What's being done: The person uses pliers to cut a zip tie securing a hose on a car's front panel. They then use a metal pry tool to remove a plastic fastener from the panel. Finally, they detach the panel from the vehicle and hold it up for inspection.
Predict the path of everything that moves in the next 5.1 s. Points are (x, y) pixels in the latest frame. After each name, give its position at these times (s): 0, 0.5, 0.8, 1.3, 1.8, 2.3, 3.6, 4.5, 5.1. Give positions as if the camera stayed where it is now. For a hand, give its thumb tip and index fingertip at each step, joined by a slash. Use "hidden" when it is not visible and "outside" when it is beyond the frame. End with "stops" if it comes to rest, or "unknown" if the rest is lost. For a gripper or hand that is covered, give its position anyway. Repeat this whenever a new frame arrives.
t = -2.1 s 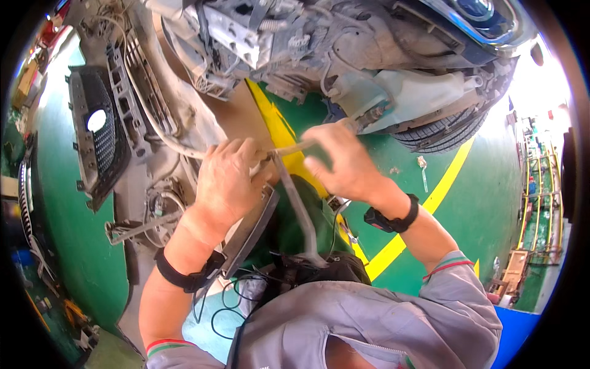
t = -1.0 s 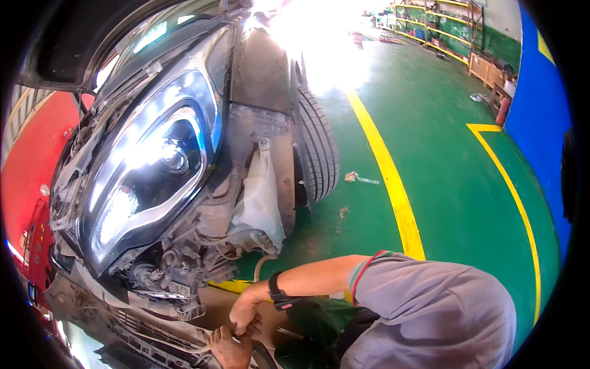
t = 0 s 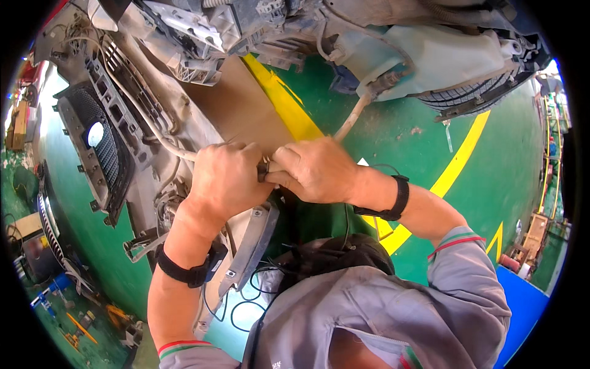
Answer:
beige rubber washer hose: (265, 168) (260, 160) (256, 156) (258, 169) (259, 171) (258, 176) (263, 146) (255, 100) (256, 102)
left hand: (265, 178)/(252, 165) (253, 172)/(248, 161) (255, 166)/(247, 156) (256, 178)/(246, 166) (255, 167)/(244, 167) (251, 168)/(241, 174) (255, 168)/(239, 131) (214, 117)/(213, 115) (212, 123)/(212, 119)
right hand: (273, 178)/(284, 165) (280, 162)/(284, 152) (273, 155)/(277, 144) (268, 178)/(276, 171) (265, 185)/(275, 180) (267, 180)/(282, 168) (296, 165)/(295, 148) (367, 106)/(359, 100) (366, 101)/(359, 100)

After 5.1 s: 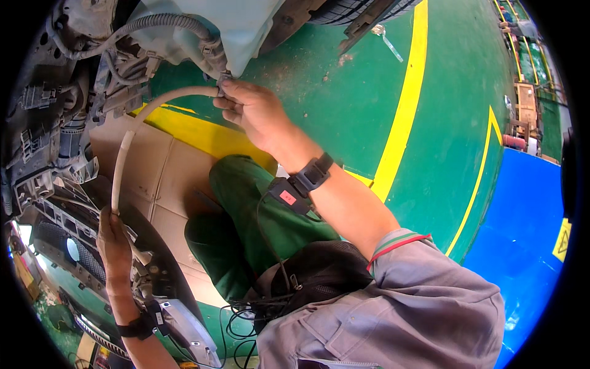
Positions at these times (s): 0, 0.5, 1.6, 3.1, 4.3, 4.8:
beige rubber washer hose: (117, 184) (119, 184) (124, 204) (143, 219) (143, 258) (147, 262)
forked metal pry tool: (207, 200) (207, 200) (207, 200) (216, 179) (196, 255) (191, 270)
left hand: (112, 216)/(113, 209) (113, 216)/(113, 208) (117, 230)/(108, 220) (144, 246)/(122, 226) (146, 272)/(133, 264) (147, 277)/(137, 271)
right hand: (228, 84)/(222, 87) (227, 82)/(222, 84) (197, 166)/(197, 174) (201, 160)/(199, 167) (183, 276)/(203, 273) (182, 294)/(202, 292)

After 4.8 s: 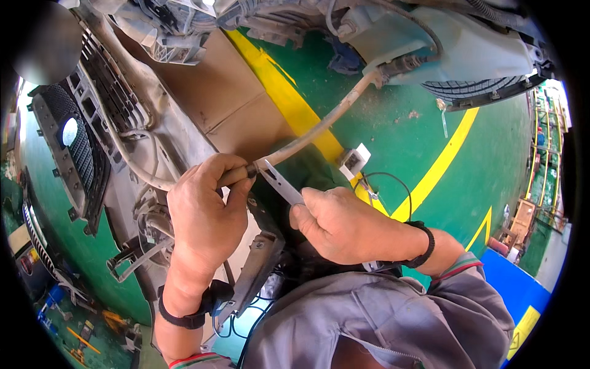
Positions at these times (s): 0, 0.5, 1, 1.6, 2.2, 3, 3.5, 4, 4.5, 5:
beige rubber washer hose: (263, 164) (263, 163) (265, 160) (275, 153) (260, 157) (257, 156) (263, 155) (266, 154) (273, 152) (281, 162)
forked metal pry tool: (295, 198) (291, 194) (277, 197) (272, 184) (237, 196) (130, 183) (210, 180) (214, 180) (224, 170) (217, 185)
left hand: (241, 183)/(239, 168) (244, 188)/(239, 176) (241, 186)/(240, 175) (254, 184)/(238, 167) (213, 169)/(233, 178) (147, 181)/(163, 197) (231, 181)/(216, 193) (234, 184)/(220, 195) (236, 172)/(223, 183) (248, 181)/(232, 195)
right hand: (294, 213)/(313, 219) (308, 218)/(315, 204) (278, 215)/(292, 217) (278, 201)/(276, 204) (280, 165)/(275, 171) (281, 141)/(264, 144) (283, 143)/(270, 144) (285, 148)/(275, 151) (286, 153)/(280, 154) (296, 157)/(293, 161)

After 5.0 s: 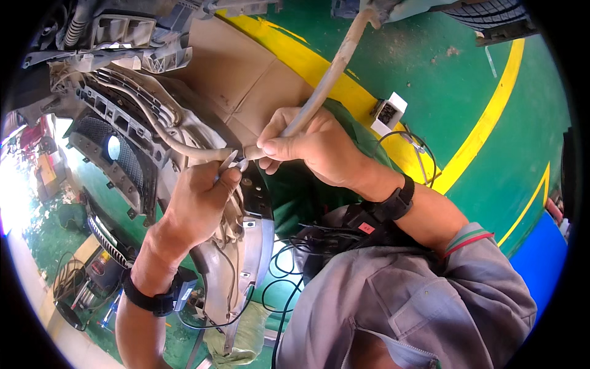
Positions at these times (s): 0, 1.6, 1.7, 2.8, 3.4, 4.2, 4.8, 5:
beige rubber washer hose: (251, 152) (252, 143) (253, 143) (265, 135) (274, 128) (261, 129) (254, 130) (257, 126)
forked metal pry tool: (218, 175) (211, 171) (210, 172) (235, 145) (245, 136) (205, 148) (213, 145) (210, 144)
left hand: (235, 171)/(228, 184) (223, 161)/(227, 160) (224, 161)/(228, 162) (237, 140)/(236, 147) (242, 134)/(232, 145) (213, 142)/(207, 137) (213, 144)/(199, 160) (210, 145)/(195, 164)
right hand: (266, 144)/(266, 147) (270, 147)/(270, 142) (270, 147)/(271, 143) (281, 142)/(286, 136) (287, 138)/(292, 131) (279, 140)/(279, 134) (278, 157)/(285, 137) (276, 138)/(287, 130)

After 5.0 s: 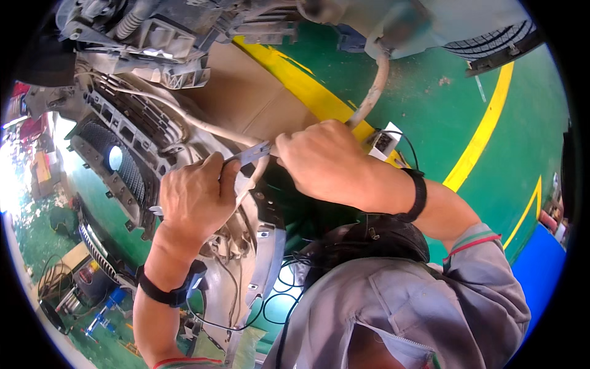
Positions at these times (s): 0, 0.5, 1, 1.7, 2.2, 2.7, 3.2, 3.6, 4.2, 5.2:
beige rubber washer hose: (276, 149) (279, 168) (287, 173) (294, 167) (291, 164) (297, 165) (301, 165) (301, 161) (304, 160) (294, 167)
forked metal pry tool: (232, 161) (240, 181) (256, 182) (265, 181) (264, 179) (264, 172) (274, 176) (276, 176) (276, 174) (284, 190)
left hand: (233, 162)/(216, 179) (237, 179)/(221, 193) (249, 178)/(233, 195) (261, 180)/(251, 200) (260, 178)/(253, 206) (260, 170)/(249, 187) (269, 173)/(257, 193) (271, 174)/(263, 199) (278, 177)/(272, 193) (283, 176)/(263, 214)
right hand: (292, 160)/(301, 154) (293, 174)/(298, 169) (298, 179)/(302, 172) (303, 175)/(306, 165) (304, 172)/(303, 163) (308, 173)/(307, 162) (315, 173)/(312, 161) (314, 172)/(315, 162) (316, 170)/(316, 161) (303, 171)/(303, 160)

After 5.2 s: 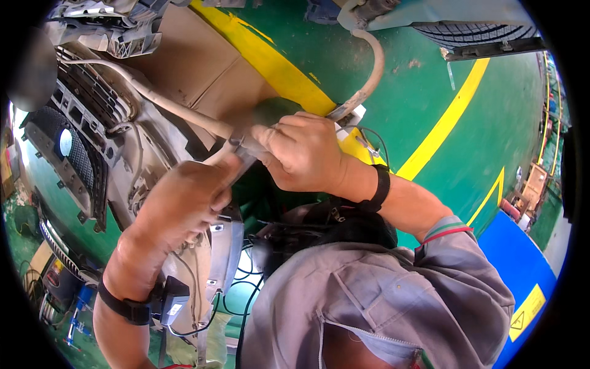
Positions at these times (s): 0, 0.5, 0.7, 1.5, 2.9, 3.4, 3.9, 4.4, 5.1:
beige rubber washer hose: (248, 141) (248, 138) (245, 137) (222, 148) (214, 151) (217, 154) (209, 142) (219, 143) (220, 152)
forked metal pry tool: (236, 169) (197, 122) (205, 117) (194, 145) (187, 165) (192, 168) (206, 155) (193, 157) (203, 177)
left hand: (235, 151)/(212, 199) (211, 149)/(200, 103) (218, 148)/(205, 106) (206, 155)/(206, 130) (203, 167)/(199, 154) (202, 168)/(200, 147) (199, 166)/(201, 146) (206, 158)/(203, 148) (197, 171)/(204, 150)
right hand: (259, 146)/(259, 132) (257, 151)/(258, 135) (254, 151)/(255, 136) (233, 150)/(236, 130) (234, 162)/(228, 161) (232, 164)/(235, 156) (215, 153)/(244, 177) (233, 160)/(234, 158) (228, 165)/(257, 160)

